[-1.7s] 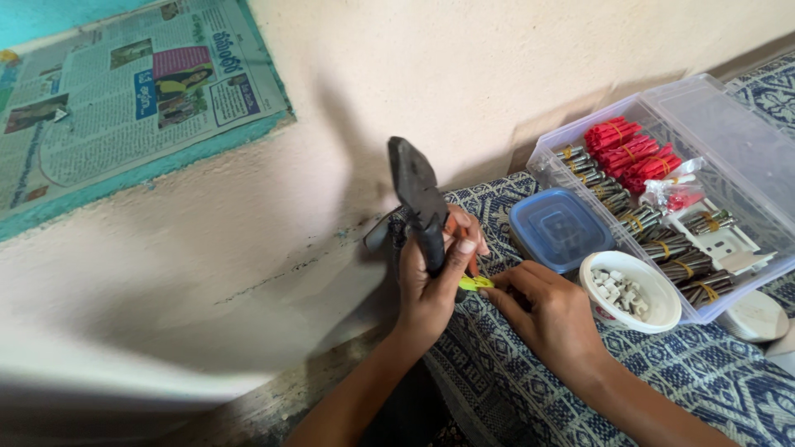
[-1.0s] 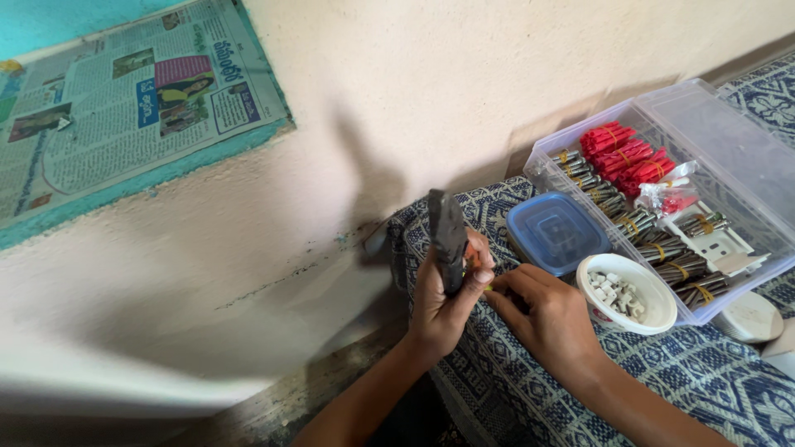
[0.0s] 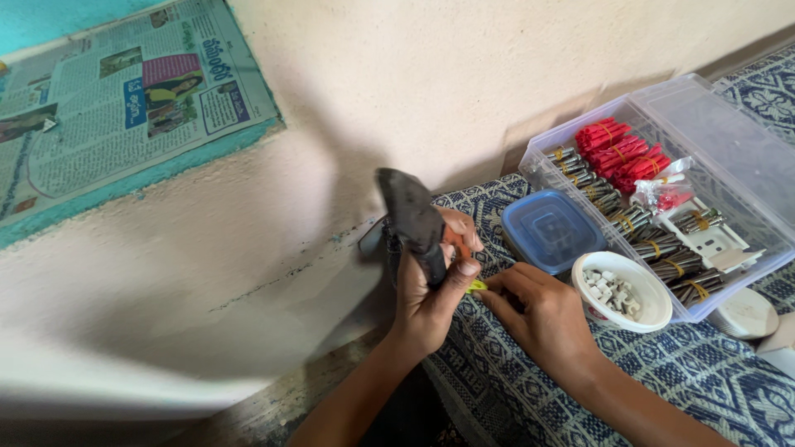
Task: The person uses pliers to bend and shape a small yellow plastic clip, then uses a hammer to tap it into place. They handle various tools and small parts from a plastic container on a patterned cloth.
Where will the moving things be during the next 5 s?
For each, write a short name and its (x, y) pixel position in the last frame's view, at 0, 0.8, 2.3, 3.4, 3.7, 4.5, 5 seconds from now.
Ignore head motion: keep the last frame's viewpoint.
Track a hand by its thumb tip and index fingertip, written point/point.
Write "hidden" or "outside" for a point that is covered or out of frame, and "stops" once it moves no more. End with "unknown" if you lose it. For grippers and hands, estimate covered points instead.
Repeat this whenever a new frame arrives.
black and orange pliers: (422, 233) (437, 232) (408, 245) outside outside outside outside
yellow plastic clothespin: (476, 287) (481, 288) (465, 287) outside outside outside outside
left hand: (478, 264)/(466, 249) (486, 266)/(477, 244) (448, 289)/(431, 275) outside outside outside outside
right hand: (483, 298)/(492, 289) (483, 298)/(492, 289) (502, 286)/(497, 289) outside outside outside outside

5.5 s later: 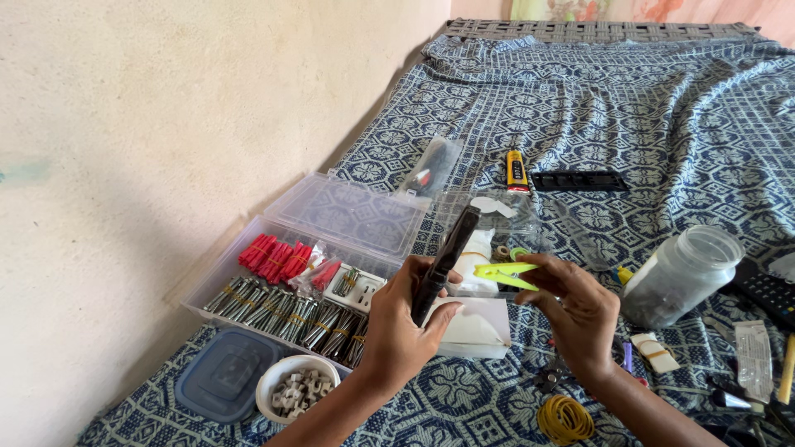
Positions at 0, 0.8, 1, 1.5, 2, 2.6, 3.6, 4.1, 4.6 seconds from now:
black and orange pliers: (445, 264) (439, 262) (446, 275) (468, 405) (442, 391) stops
yellow plastic clothespin: (504, 274) (497, 278) (525, 253) (542, 272) (539, 288) (409, 295) (237, 360) (210, 359) (210, 359)
left hand: (462, 307)/(447, 277) (466, 304)/(448, 286) (469, 303)/(456, 313) (442, 431)/(443, 388) (417, 328)/(425, 322) (264, 245)/(271, 246) (224, 250)/(230, 249) (327, 291)/(331, 285) (542, 359)/(550, 360)
right hand: (525, 289)/(528, 259) (522, 289)/(518, 259) (543, 269)/(518, 261) (564, 273)/(535, 290) (549, 296)/(528, 275) (403, 306)/(396, 305) (216, 363)/(216, 341) (395, 326)/(389, 319) (657, 352)/(639, 339)

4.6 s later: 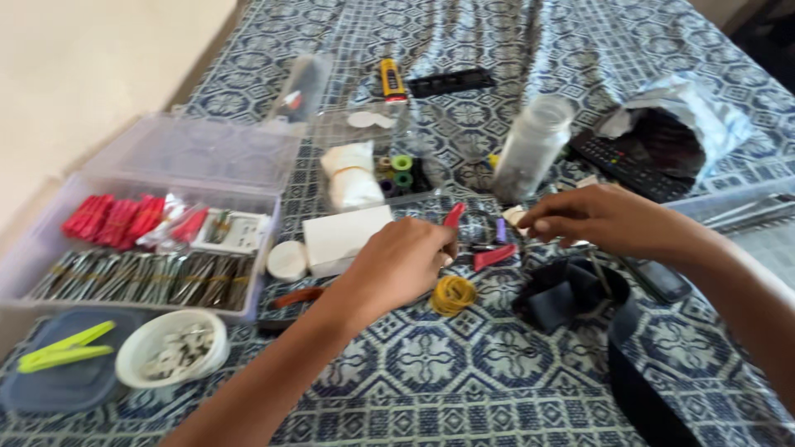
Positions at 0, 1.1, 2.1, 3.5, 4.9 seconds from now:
red-handled wire stripper: (475, 245) (494, 219) outside outside hidden
left hand: (438, 258)/(445, 258) (451, 246)/(456, 203) outside (769, 225)/(769, 217) (665, 266)/(669, 240)
right hand: (531, 227)/(519, 222) (534, 242)/(529, 234) outside outside (756, 262)/(735, 244)

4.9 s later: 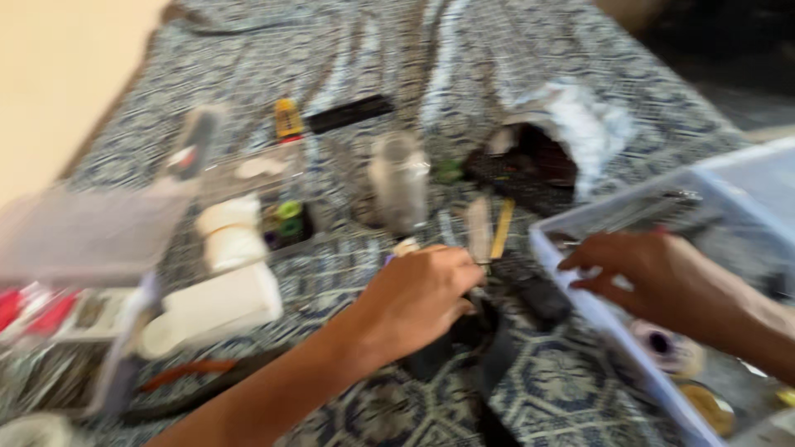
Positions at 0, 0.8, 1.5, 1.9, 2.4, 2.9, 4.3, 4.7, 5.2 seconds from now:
black and orange pliers: (217, 379) (206, 403) (478, 291) (724, 241) (729, 244) (681, 204) (712, 208) stops
red-handled wire stripper: hidden hidden hidden (693, 222) (693, 222) (693, 222) (715, 267) (706, 258) (699, 257)
left hand: (470, 317)/(472, 289) (166, 441)/(168, 398) (469, 290)/(469, 323) (702, 274)/(647, 259) (701, 290)/(670, 238) (654, 249)/(606, 213) (676, 259)/(653, 216) (630, 279)/(617, 235) (555, 272)/(562, 246)
right hand: (580, 290)/(564, 272) (259, 406)/(235, 375) (554, 269)/(534, 256) (774, 240)/(749, 216) (761, 241)/(741, 219) (719, 232)/(705, 196) (732, 265)/(718, 254) (726, 265)/(703, 244) (717, 261)/(705, 238)

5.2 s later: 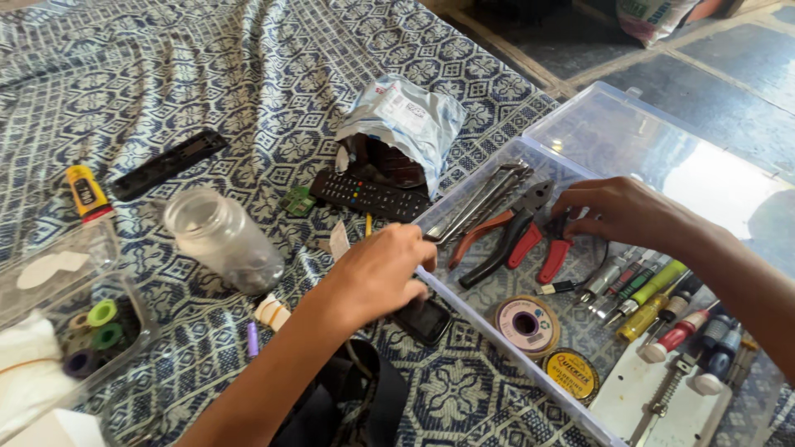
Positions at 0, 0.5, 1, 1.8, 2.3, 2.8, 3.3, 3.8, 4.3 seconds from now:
black keypad mobile phone: (417, 317) (408, 316) (538, 325) (502, 261) (545, 267) (540, 318) (523, 326) (529, 336) (515, 342)
solder wire spool with purple core: (527, 325) (527, 325) (527, 325) (527, 325) (601, 305) (616, 284) (601, 312) (597, 323) (579, 336)
left hand: (426, 293)/(425, 264) (389, 303)/(405, 296) (505, 340)/(542, 289) (521, 274)/(516, 210) (540, 301)/(548, 232) (519, 323)/(563, 293) (512, 305)/(540, 306) (508, 302)/(532, 307) (463, 316)/(485, 299)
right hand: (563, 234)/(550, 214) (583, 282)/(559, 264) (578, 286)/(558, 270) (557, 359)/(522, 292) (626, 333)/(575, 277) (642, 317)/(590, 256) (628, 342)/(566, 281) (620, 352)/(565, 291) (601, 341)/(553, 291)

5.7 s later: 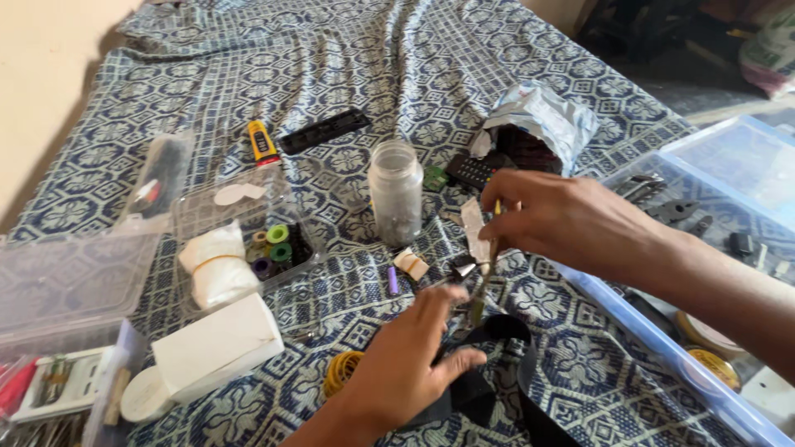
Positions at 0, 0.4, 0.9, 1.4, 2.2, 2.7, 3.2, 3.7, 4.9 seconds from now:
slim metal tool with yellow band: (482, 283) (577, 269) (713, 253) (707, 246) hidden hidden hidden hidden hidden
short metal bit: (516, 231) (516, 231) (516, 231) (516, 231) hidden hidden (512, 241) (461, 257) (451, 265)
left hand: (483, 353)/(462, 297) (578, 298)/(559, 282) (691, 266)/(683, 254) (694, 262)/(700, 248) (511, 273)/(511, 264) (478, 322)/(479, 293) (482, 309)/(447, 265) (454, 301)/(451, 287) (375, 252)/(372, 243)
right hand: (505, 246)/(484, 238) (613, 257)/(594, 245) (756, 227)/(745, 221) (744, 231)/(731, 228) (629, 244)/(605, 236) (522, 250)/(517, 233) (518, 234)/(517, 228) (469, 253)/(452, 252) (445, 254)/(435, 254)

